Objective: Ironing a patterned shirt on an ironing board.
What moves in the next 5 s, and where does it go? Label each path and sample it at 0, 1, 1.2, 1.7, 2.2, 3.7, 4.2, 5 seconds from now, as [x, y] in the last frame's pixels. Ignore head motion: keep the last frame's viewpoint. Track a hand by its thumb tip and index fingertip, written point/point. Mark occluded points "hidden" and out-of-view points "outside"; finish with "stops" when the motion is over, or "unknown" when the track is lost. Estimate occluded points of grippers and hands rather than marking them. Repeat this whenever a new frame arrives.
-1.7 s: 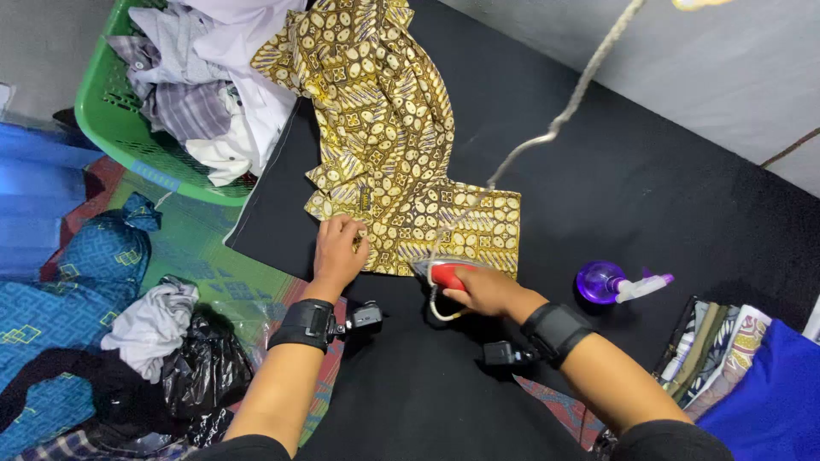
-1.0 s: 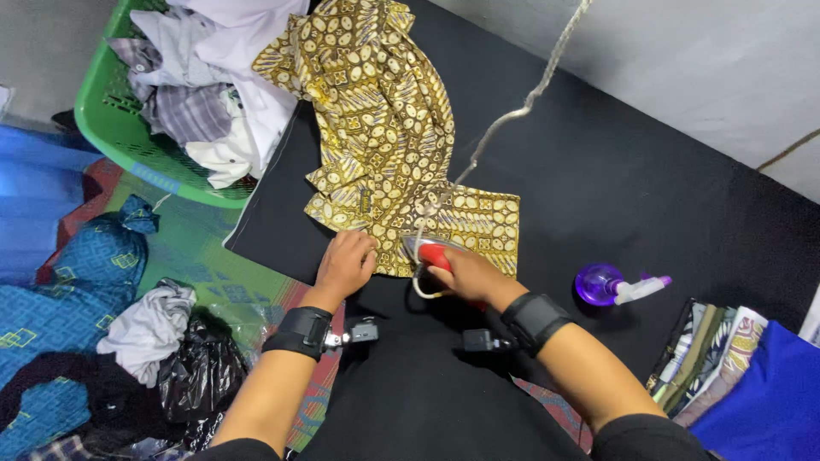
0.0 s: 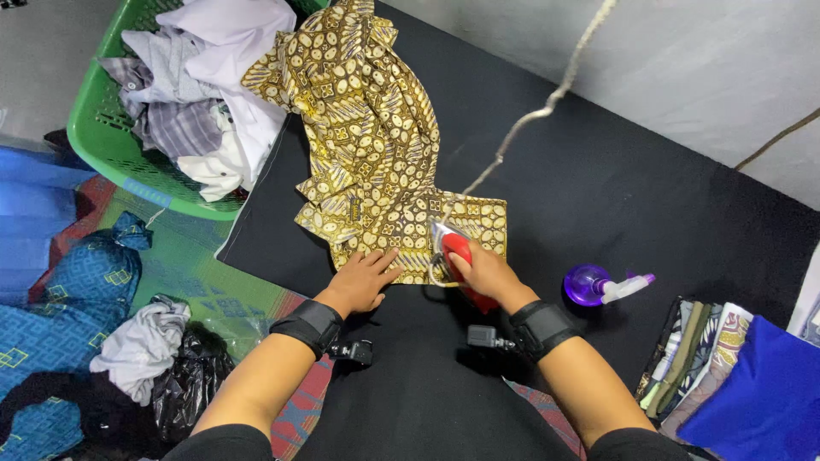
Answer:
red clothes iron: [461, 260] [462, 255] [448, 240] [469, 250] [493, 267] [472, 228] [464, 232] [451, 230]
left hand: [380, 297]/[401, 266] [388, 290]/[391, 247] [386, 290]/[394, 250] [386, 290]/[393, 247] [387, 281]/[392, 248] [381, 283]/[391, 248] stops
right hand: [452, 256]/[462, 244] [454, 247]/[463, 240] [439, 231]/[452, 227] [463, 239]/[475, 233] [487, 259]/[499, 262] [466, 214]/[480, 213] [458, 216]/[471, 218] [442, 215]/[458, 218]

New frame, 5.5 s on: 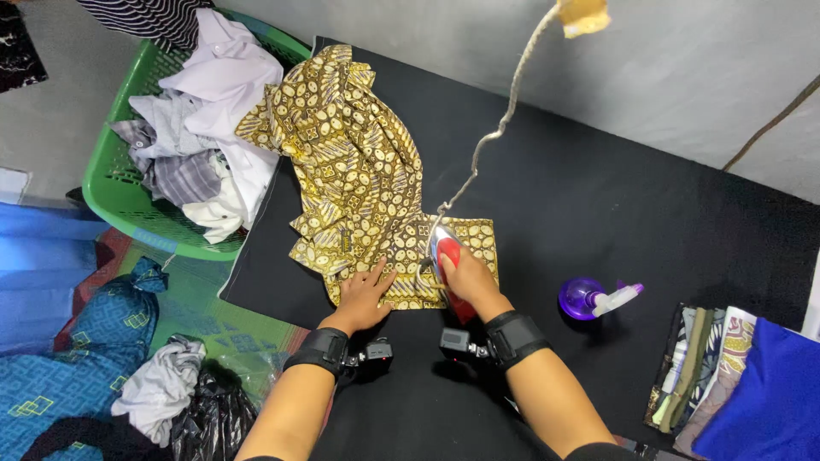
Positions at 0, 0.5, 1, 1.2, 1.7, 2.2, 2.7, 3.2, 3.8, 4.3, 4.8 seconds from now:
red clothes iron: [451, 264] [445, 258] [442, 263] [442, 262] [463, 269] [466, 253] [473, 258] [496, 288] [483, 283] [430, 256] [439, 265]
left hand: [388, 309]/[396, 272] [388, 309]/[396, 273] [388, 309]/[396, 273] [388, 307]/[396, 271] [389, 294]/[394, 268] [410, 292]/[417, 242] [403, 315]/[417, 248] [385, 333]/[407, 265] [366, 278]/[366, 264] [351, 278]/[302, 254] [357, 284]/[310, 256]
right hand: [443, 255]/[455, 246] [437, 249]/[454, 246] [433, 255]/[449, 250] [432, 252]/[445, 246] [455, 260]/[471, 262] [462, 241]/[479, 244] [469, 246]/[485, 253] [495, 274]/[508, 280] [476, 283]/[479, 265] [418, 252]/[429, 239] [429, 269]/[439, 257]

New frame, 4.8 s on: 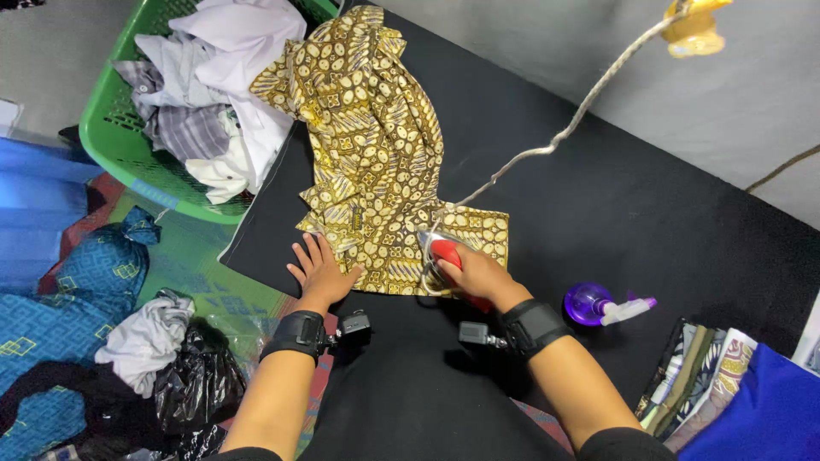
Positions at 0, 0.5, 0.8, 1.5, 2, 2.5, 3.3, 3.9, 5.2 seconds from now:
red clothes iron: [450, 261] [424, 262] [435, 282] [432, 297] [410, 282] [475, 303] [463, 275] [459, 251] [529, 285]
left hand: [362, 269]/[317, 235] [358, 270]/[322, 237] [354, 269]/[336, 265] [335, 274]/[335, 267] [339, 270]/[328, 262] [370, 251]/[336, 221] [375, 252]/[344, 220] [375, 256]/[346, 223] [421, 290]/[427, 241]
right hand: [440, 264]/[450, 252] [417, 260]/[430, 255] [430, 289]/[442, 282] [430, 307]/[443, 297] [402, 288]/[411, 277] [466, 313]/[476, 305] [448, 274]/[459, 266] [447, 242]/[462, 239] [521, 274]/[526, 287]

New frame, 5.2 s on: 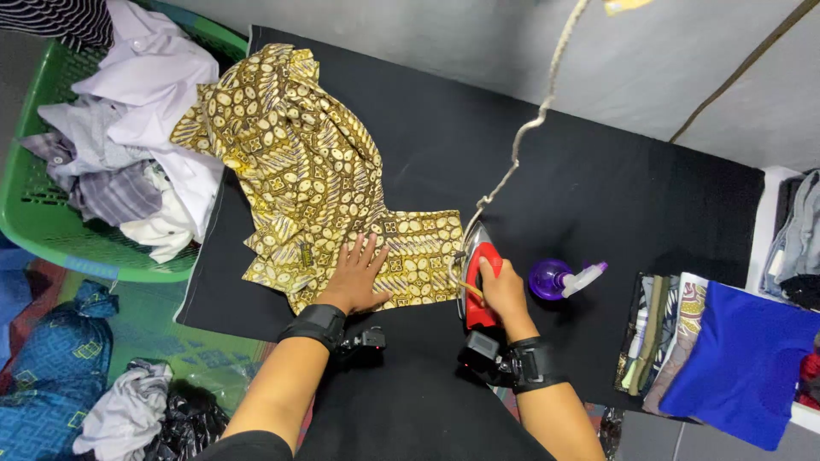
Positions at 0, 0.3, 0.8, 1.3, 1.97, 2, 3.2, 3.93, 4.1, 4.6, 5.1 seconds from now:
red clothes iron: [482, 275] [499, 234] [571, 157] [527, 191] [529, 200] stops
yellow-brown patterned batik shirt: [318, 183] [318, 183] [318, 183] [318, 183] [317, 188] [317, 185] [316, 234] [144, 53] [197, 142] [287, 187] [291, 196]
left hand: [389, 295]/[385, 245] [390, 298]/[385, 245] [388, 299]/[383, 245] [384, 288]/[386, 244] [308, 243]/[280, 223] [306, 244]/[281, 225] [311, 342]/[306, 326] outside [184, 255]/[189, 229] [330, 303]/[330, 264] [315, 290]/[337, 272]
right hand: [482, 259]/[490, 269] [521, 222]/[519, 218] [527, 171]/[550, 162] [493, 208]/[506, 194] [497, 228]/[520, 214] [497, 228]/[519, 215] [313, 173]/[318, 124] [448, 105]/[467, 36] [466, 232]/[466, 204] [410, 273]/[421, 236] [508, 286]/[486, 268]

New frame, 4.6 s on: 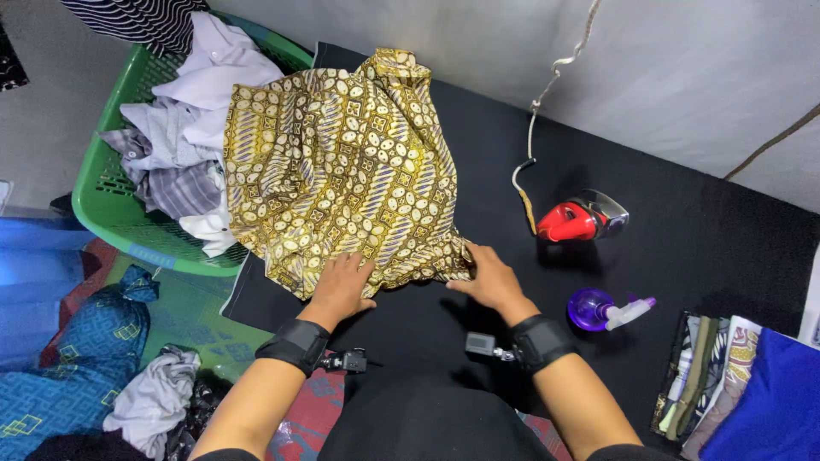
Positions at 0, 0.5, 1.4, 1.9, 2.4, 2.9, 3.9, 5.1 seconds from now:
yellow-brown patterned batik shirt: [346, 179] [351, 186] [354, 187] [344, 187] [348, 179] [349, 178] [338, 179] [369, 176]
left hand: [369, 299]/[373, 260] [356, 284]/[380, 268] [436, 262]/[438, 251] [454, 240]/[450, 229] [452, 234]/[453, 230] [459, 231]/[457, 232] [458, 220]/[455, 220] [479, 250]/[478, 242]
right hand: [451, 278]/[465, 243] [554, 301]/[533, 280] [506, 266]/[520, 264] [509, 261]/[514, 267] [518, 266]/[517, 252] [514, 261]/[516, 252] [506, 267]/[509, 268] [507, 266]/[509, 260]

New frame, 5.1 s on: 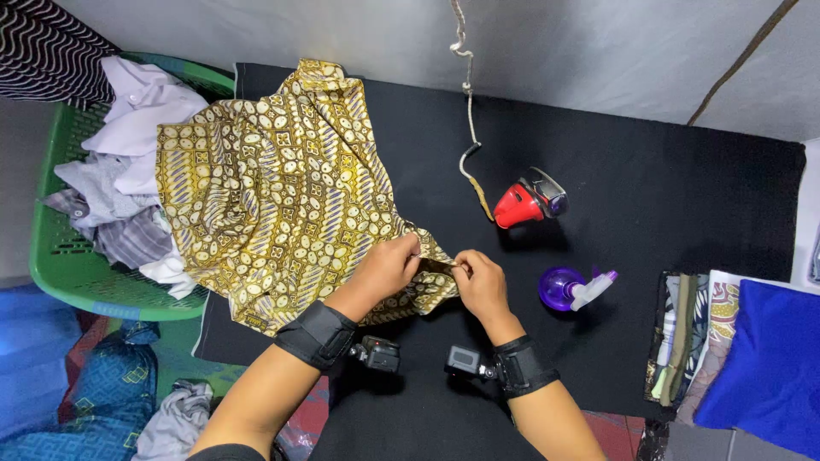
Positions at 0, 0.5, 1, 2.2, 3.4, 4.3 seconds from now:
left hand: [418, 258]/[414, 250] [442, 242]/[440, 231] [464, 238]/[465, 233] [401, 228]/[398, 229] [410, 227]/[403, 230] [419, 267]/[418, 241]
right hand: [457, 264]/[459, 258] [481, 295]/[491, 282] [463, 298]/[470, 272] [476, 243]/[482, 247] [475, 241]/[480, 239] [479, 290]/[495, 278]

